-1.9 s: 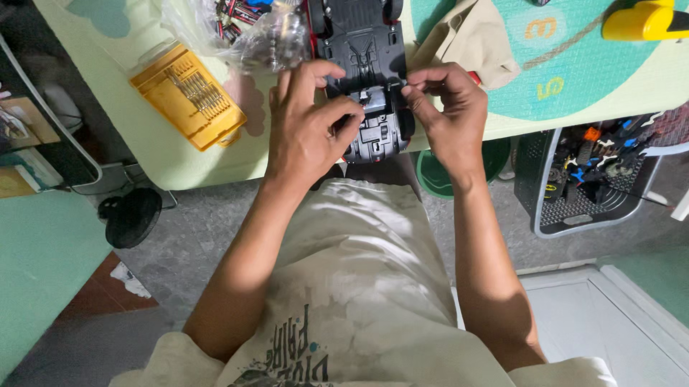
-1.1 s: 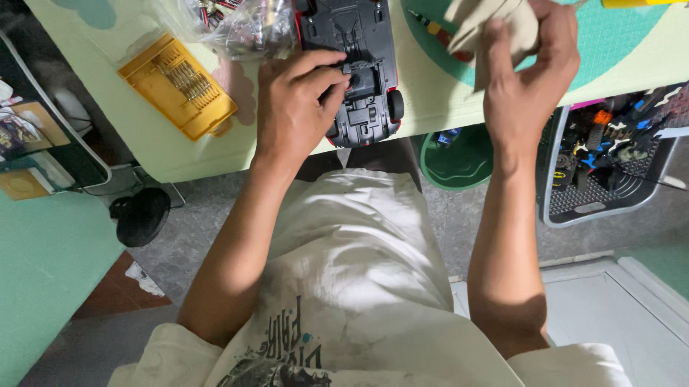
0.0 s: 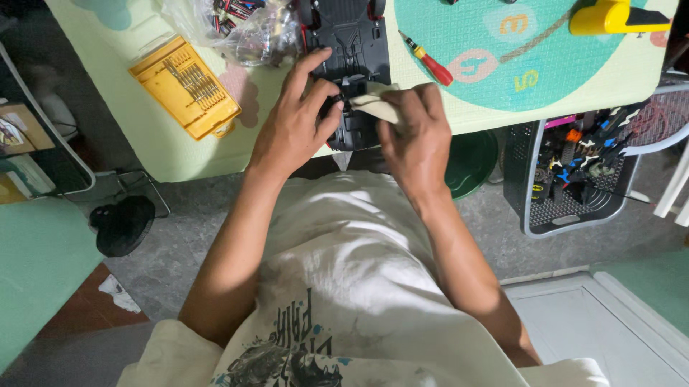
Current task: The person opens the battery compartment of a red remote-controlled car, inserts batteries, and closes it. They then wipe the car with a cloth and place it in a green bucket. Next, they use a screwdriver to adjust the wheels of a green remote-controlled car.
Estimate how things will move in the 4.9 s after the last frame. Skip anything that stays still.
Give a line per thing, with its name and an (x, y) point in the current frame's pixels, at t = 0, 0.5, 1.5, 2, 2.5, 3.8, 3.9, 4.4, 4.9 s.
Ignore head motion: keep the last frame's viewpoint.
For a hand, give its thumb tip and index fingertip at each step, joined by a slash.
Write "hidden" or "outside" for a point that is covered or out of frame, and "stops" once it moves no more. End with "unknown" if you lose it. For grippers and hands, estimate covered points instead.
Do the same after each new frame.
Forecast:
beige cloth: (376, 102) (361, 91) (350, 86) (355, 89) (365, 95) (364, 93) (371, 97) (414, 79) (365, 99)
red remote-controlled car with black underside: (349, 59) (343, 48) (341, 38) (344, 38) (348, 44) (340, 45) (342, 47) stops
right hand: (385, 125)/(390, 98) (350, 111)/(354, 91) (342, 111)/(349, 87) (354, 106)/(361, 99) (351, 99)/(357, 87) (354, 111)/(354, 91) (361, 114)/(360, 97) (414, 87)/(421, 75) (362, 112)/(358, 96)

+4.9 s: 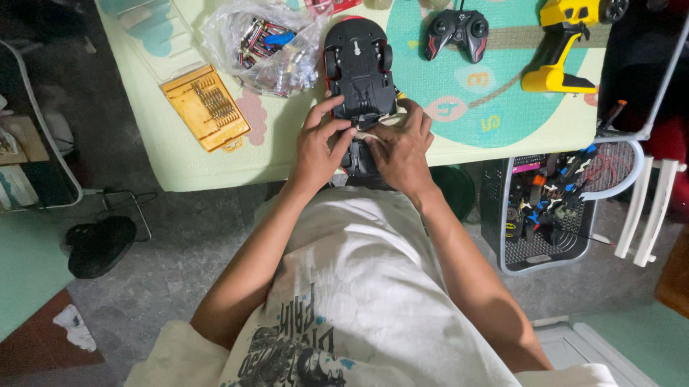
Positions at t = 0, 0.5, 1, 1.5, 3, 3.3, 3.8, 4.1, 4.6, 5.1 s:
beige cloth: (374, 133) (378, 120) (405, 132) (462, 96) (463, 97) (471, 111) stops
blue battery pack with wire: (278, 39) (278, 39) (278, 39) (278, 39) (278, 39) (278, 39) (253, 48) (275, 66) (297, 88) (321, 110)
left hand: (352, 130)/(347, 126) (352, 130)/(347, 124) (353, 129)/(349, 124) (355, 135)/(349, 125) (240, 47)/(228, 22) (250, 60)/(243, 37) (237, 36)/(227, 31) (248, 48)/(251, 38) (240, 61)/(250, 41) (245, 70)/(264, 54)
right hand: (369, 144)/(366, 131) (373, 135)/(375, 121) (416, 120)/(410, 119) (458, 100)/(469, 86) (449, 86)/(464, 70) (279, 64)/(271, 43) (294, 81)/(297, 77) (269, 69)/(253, 39) (290, 91)/(272, 76) (320, 116)/(309, 100)

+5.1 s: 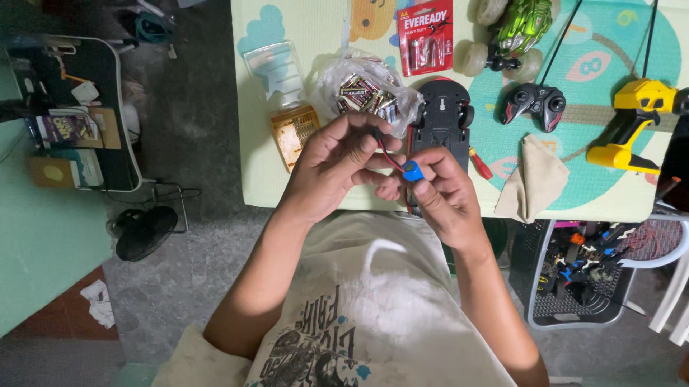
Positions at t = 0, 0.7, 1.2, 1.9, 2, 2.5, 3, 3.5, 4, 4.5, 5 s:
beige cloth: (535, 178) (535, 178) (535, 178) (535, 178) (535, 178) (535, 178) (535, 178) (535, 178) (559, 175) (559, 178) (548, 201)
blue battery pack with wire: (411, 171) (438, 199) (424, 221) (449, 242) (434, 228) (430, 214) (425, 213) (419, 176) (466, 161) (532, 192) (539, 206)
left hand: (369, 140)/(384, 126) (392, 164)/(395, 159) (410, 183)/(408, 182) (415, 180)/(411, 184) (409, 168)/(406, 175) (406, 169)/(397, 168) (430, 194)/(408, 144) (430, 171)/(444, 153) (464, 155)/(480, 138) (536, 211)/(550, 176) (570, 231)/(560, 205)
right hand: (420, 184)/(409, 166) (463, 194)/(420, 201) (437, 194)/(430, 195) (457, 204)/(427, 208) (470, 208)/(415, 195) (453, 223)/(421, 183) (452, 216)/(415, 187) (456, 188)/(445, 175) (575, 179)/(582, 167) (608, 195)/(598, 187) (601, 227)/(570, 202)

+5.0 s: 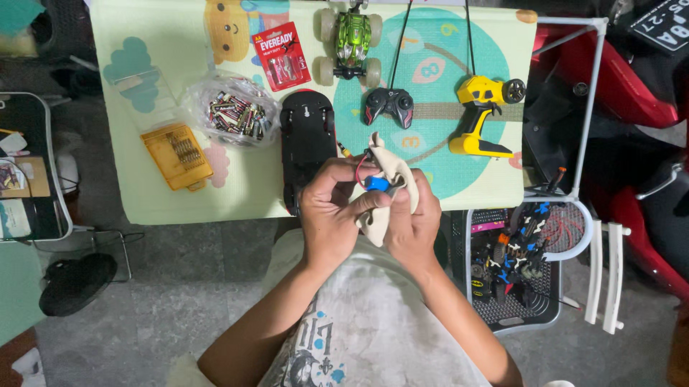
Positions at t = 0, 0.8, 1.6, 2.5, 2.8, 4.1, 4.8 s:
beige cloth: (390, 181) (391, 172) (382, 190) (363, 171) (383, 209) (373, 158) (373, 158)
blue battery pack with wire: (377, 184) (398, 195) hidden (362, 184) (372, 196) hidden (342, 229)
left hand: (385, 195)/(370, 174) (393, 192)/(401, 176) (372, 199)/(377, 184) (358, 186)/(365, 180) (373, 199)/(376, 188) (314, 190)/(311, 182) (309, 194)/(304, 181)
right hand: (398, 185)/(387, 173) (414, 177)/(383, 177) (384, 193)/(381, 171) (358, 193)/(354, 178) (379, 202)/(373, 191) (323, 191)/(325, 173) (347, 205)/(345, 200)

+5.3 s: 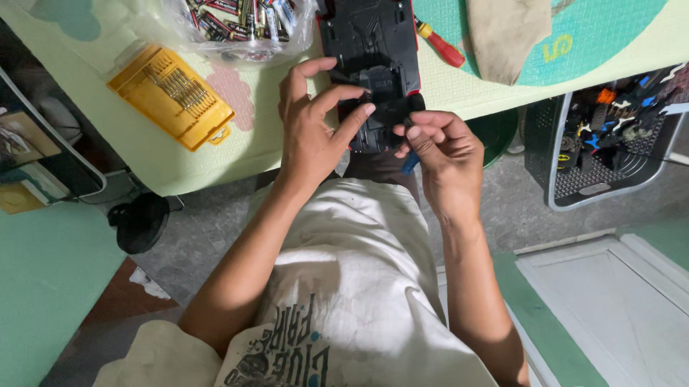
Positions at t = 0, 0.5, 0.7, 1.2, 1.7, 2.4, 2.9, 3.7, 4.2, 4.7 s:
blue battery pack with wire: (410, 162) (405, 189) (418, 167) (434, 171) (437, 166) (461, 163) (436, 168) (421, 172) (412, 175) (412, 175)
red remote-controlled car with black underside: (370, 59) (369, 57) (369, 58) (378, 55) (396, 48) (390, 65) (382, 66) (375, 61) stops
left hand: (368, 112)/(356, 97) (362, 111)/(358, 92) (355, 107)/(351, 89) (381, 110)/(372, 96) (408, 174)/(405, 141) (377, 113)/(367, 88) (362, 110)/(363, 93) (361, 135)/(365, 112) stops
right hand: (414, 131)/(414, 119) (434, 149)/(424, 147) (444, 138)/(435, 114) (462, 135)/(453, 131) (489, 147)/(476, 140) (493, 130)/(483, 129) (444, 133)/(440, 133) (408, 141)/(405, 134) stops

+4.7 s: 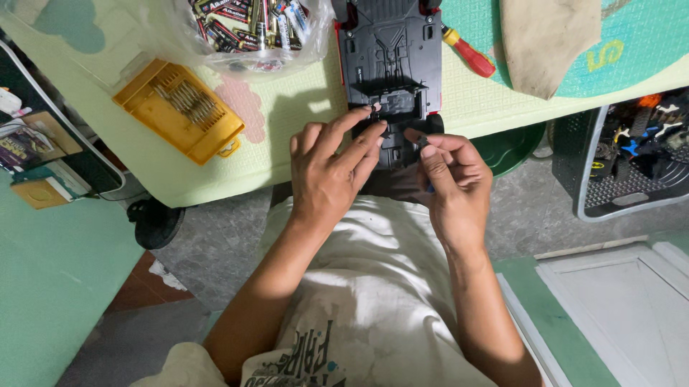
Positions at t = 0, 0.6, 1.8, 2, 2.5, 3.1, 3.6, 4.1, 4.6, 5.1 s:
blue battery pack with wire: (431, 186) hidden (434, 160) (433, 159) (440, 158) (422, 185) hidden hidden hidden hidden
red remote-controlled car with black underside: (391, 69) (392, 66) (388, 67) (387, 67) (390, 65) (385, 64) (381, 63) (378, 59) (381, 59) (391, 60)
left hand: (378, 144)/(382, 124) (378, 141)/(381, 121) (385, 128)/(383, 109) (383, 128)/(383, 109) (380, 128)/(378, 110) (367, 125)/(371, 109) (366, 125)/(370, 110) (370, 130)/(373, 110) (372, 131)/(378, 109) (383, 126)/(391, 105)
right hand: (428, 150)/(423, 142) (426, 146)/(422, 139) (412, 149)/(413, 140) (411, 148)/(412, 139) (418, 153)/(416, 143) (426, 166)/(425, 152) (396, 134)/(400, 120) (393, 130)/(401, 118) stops

